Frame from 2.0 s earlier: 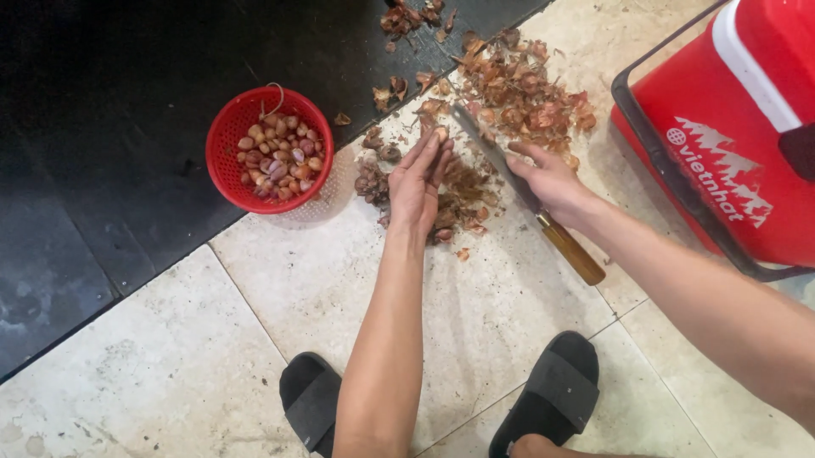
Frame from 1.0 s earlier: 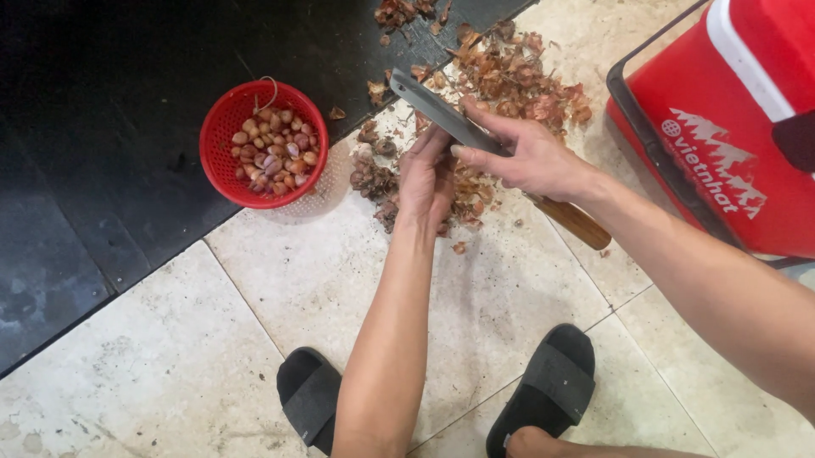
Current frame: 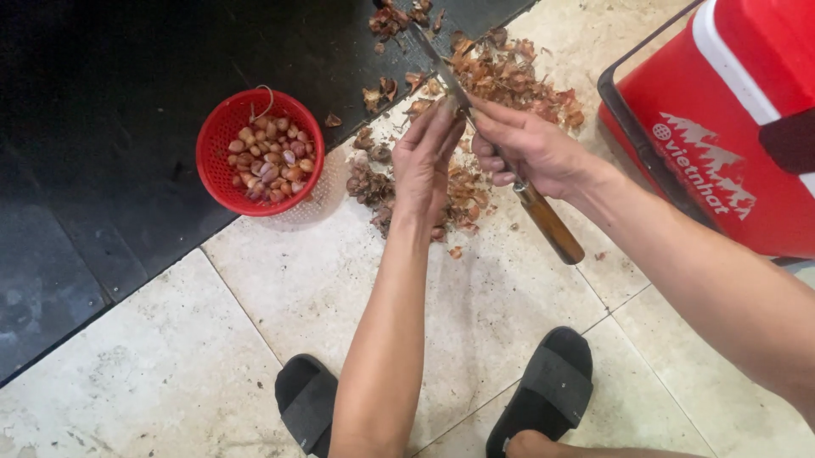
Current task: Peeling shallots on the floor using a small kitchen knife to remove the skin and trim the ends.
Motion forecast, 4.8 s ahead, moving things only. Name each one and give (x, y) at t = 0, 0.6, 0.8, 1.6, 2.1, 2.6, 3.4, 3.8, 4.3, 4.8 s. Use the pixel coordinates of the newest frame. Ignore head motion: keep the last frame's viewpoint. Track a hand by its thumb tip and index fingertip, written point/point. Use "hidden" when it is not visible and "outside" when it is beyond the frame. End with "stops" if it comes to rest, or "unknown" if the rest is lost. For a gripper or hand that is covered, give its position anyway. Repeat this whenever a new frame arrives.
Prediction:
kitchen knife with wooden handle: (495, 142) (516, 146) (523, 151) (514, 154) (503, 147) (494, 153) (495, 136) (531, 153) (425, 324) (449, 261)
small shallot: (455, 107) (400, 137) hidden hidden hidden hidden hidden hidden hidden hidden
small shallot: hidden hidden hidden (451, 126) (451, 107) (447, 110) (441, 119) (291, 107) hidden hidden
left hand: (427, 111)/(440, 103) (378, 115)/(402, 116) (265, 124)/(278, 115) (452, 128)/(453, 118) (444, 124)/(443, 100) (438, 119)/(442, 103) (428, 124)/(433, 104) (283, 112)/(278, 98) (295, 313)/(300, 307) (324, 357)/(330, 350)
right hand: (482, 122)/(457, 98) (488, 119)/(499, 106) (492, 120)/(505, 98) (485, 129)/(496, 101) (487, 133)/(465, 101) (472, 148)/(461, 99) (485, 126)/(462, 104) (500, 117)/(498, 115) (384, 296)/(395, 273) (396, 374)/(387, 354)

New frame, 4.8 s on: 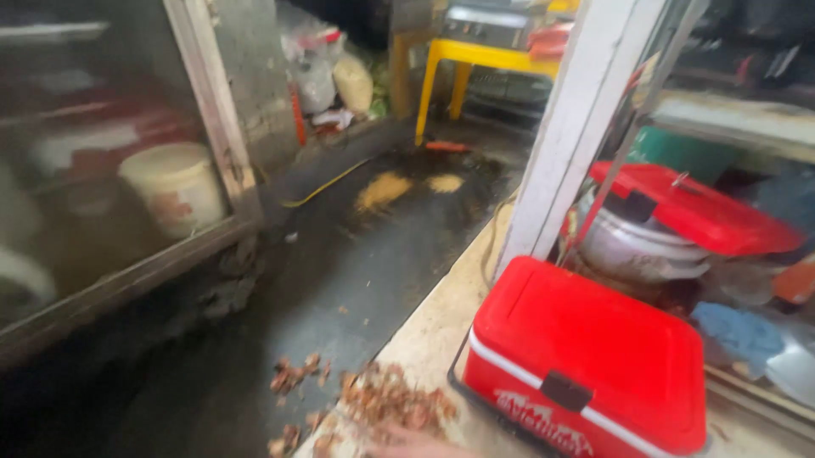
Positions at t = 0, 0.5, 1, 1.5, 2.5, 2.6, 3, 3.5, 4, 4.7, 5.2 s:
kitchen knife with wooden handle: (441, 338) (470, 250) (470, 233) (480, 237) (464, 251) (462, 245) (460, 241) (461, 235) (462, 237) (456, 230) (456, 232)
small shallot: hidden (428, 215) (433, 193) (439, 205) (419, 216) (422, 211) (419, 210) (421, 205) (423, 199) stops
left hand: (320, 437)/(326, 429) (409, 214)/(422, 203) (427, 201)/(429, 186) (428, 207)/(427, 195) (418, 219)/(421, 204) (416, 212)/(419, 201) (413, 211)/(418, 200) (408, 213)/(416, 204) (414, 204)/(414, 192) (411, 208)/(410, 191) (405, 207)/(410, 190)
right hand: (392, 456)/(384, 435) (452, 229)/(436, 196) (458, 209)/(436, 180) (464, 212)/(438, 201) (434, 251)/(436, 198) (434, 246)/(434, 193) (434, 243)/(431, 193) (436, 254)/(433, 201) (444, 230)/(431, 195) (437, 231)/(426, 190) (437, 233)/(424, 192)

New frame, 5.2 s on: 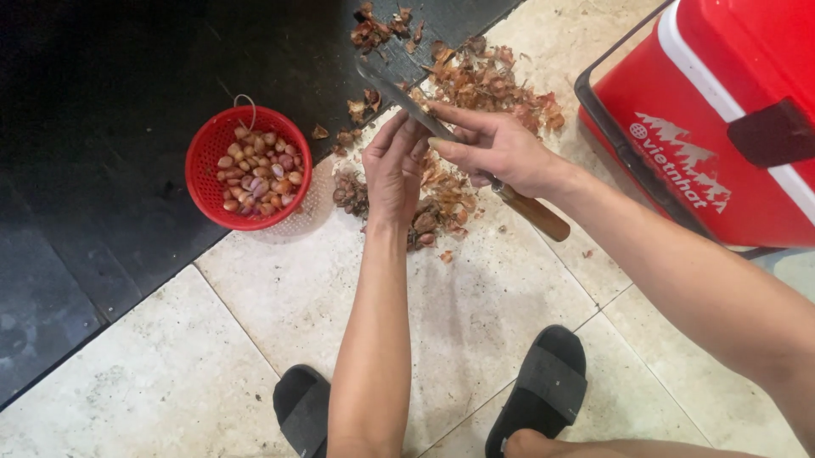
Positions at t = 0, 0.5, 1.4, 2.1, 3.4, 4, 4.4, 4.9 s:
kitchen knife with wooden handle: (465, 150) (482, 149) (482, 151) (472, 163) (534, 141) (550, 145) (516, 150) (500, 152)
small shallot: hidden (452, 148) (452, 148) (452, 148) (452, 148) (488, 141) (451, 119) (429, 117)
left hand: (406, 125)/(410, 105) (409, 125)/(410, 109) (408, 121)/(418, 107) (410, 126)/(408, 116) (321, 139)/(315, 131) (502, 148)/(497, 134) (444, 126)/(448, 106) (419, 126)/(423, 107)
right hand: (445, 151)/(428, 105) (455, 133)/(457, 100) (470, 132)/(442, 122) (459, 144)/(430, 109) (504, 113)/(513, 118) (527, 115)/(522, 100) (497, 131)/(478, 122) (472, 139)/(457, 118)

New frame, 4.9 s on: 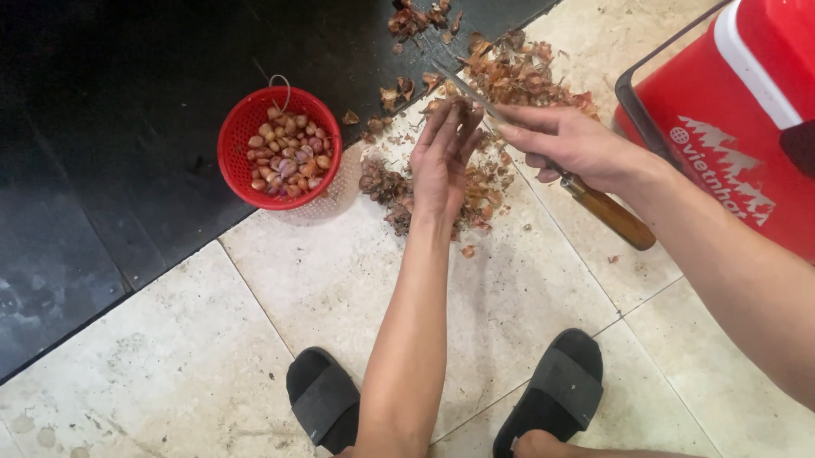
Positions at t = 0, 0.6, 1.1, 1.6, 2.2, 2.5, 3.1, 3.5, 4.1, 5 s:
kitchen knife with wooden handle: (532, 150) (519, 145) (520, 142) (524, 139) (533, 129) (540, 138) (527, 148) (535, 153) (519, 148) (542, 130)
small shallot: (463, 109) hidden hidden (480, 105) (462, 109) (456, 115) (415, 124) hidden hidden hidden
dry brown shallot: hidden hidden hidden hidden hidden hidden hidden hidden (446, 101) (471, 131)
left hand: (448, 118)/(453, 99) (466, 122)/(465, 101) (456, 120)/(459, 107) (465, 119)/(467, 94) (450, 117)/(454, 100) (443, 116)/(447, 94) (396, 121)/(402, 115) (335, 127)/(327, 117) (455, 117)/(445, 98) (461, 137)/(471, 108)
right hand: (505, 135)/(489, 113) (486, 155)/(486, 84) (490, 155)/(480, 101) (522, 124)/(489, 108) (530, 107)/(501, 97) (517, 108)/(511, 85) (508, 126)/(486, 102) (509, 126)/(512, 104) (497, 131)/(482, 91) (544, 94)/(506, 99)

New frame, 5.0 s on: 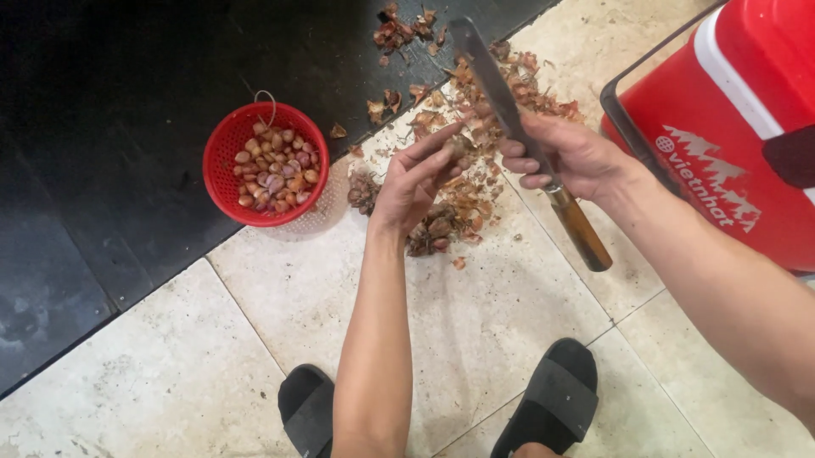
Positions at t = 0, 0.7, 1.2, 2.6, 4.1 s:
kitchen knife with wooden handle: (526, 145) (512, 157) (494, 161) (519, 168) (573, 157)
dry brown shallot: (456, 148) (458, 129) (449, 134) (421, 102) hidden
left hand: (445, 154)/(456, 124) (445, 134)/(450, 121) (441, 131)/(449, 117) (404, 135)/(407, 109) (458, 109)/(456, 123)
right hand: (525, 111)/(489, 115) (497, 145)/(471, 120) (471, 165)/(464, 107) (497, 138)/(497, 122) (556, 124)/(554, 102)

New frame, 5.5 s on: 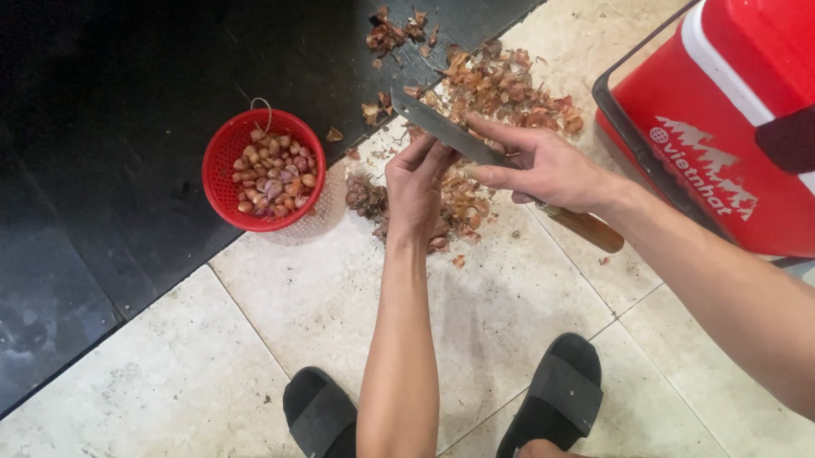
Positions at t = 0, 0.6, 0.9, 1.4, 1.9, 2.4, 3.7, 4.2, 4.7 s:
kitchen knife with wooden handle: (504, 168) (504, 159) (503, 161) (522, 149) (503, 169) (499, 168) (504, 172) (500, 174) (546, 140)
small shallot: (447, 148) (454, 140) (449, 127) (452, 130) (439, 135) (443, 139) (441, 147) (447, 143) (355, 174)
left hand: (441, 140)/(448, 126) (452, 142)/(456, 126) (432, 129)/(434, 108) (439, 142)/(439, 115) (436, 142)/(430, 128) (435, 151)/(435, 127) (416, 135)/(444, 125) (448, 144)/(452, 130) (333, 153)/(356, 165)
right hand: (478, 179)/(466, 117) (486, 166)/(468, 117) (503, 148)/(469, 130) (517, 126)/(492, 114) (495, 157)/(465, 116) (501, 149)/(477, 157) (486, 164)/(469, 116) (481, 167)/(461, 141) (514, 92)/(509, 114)

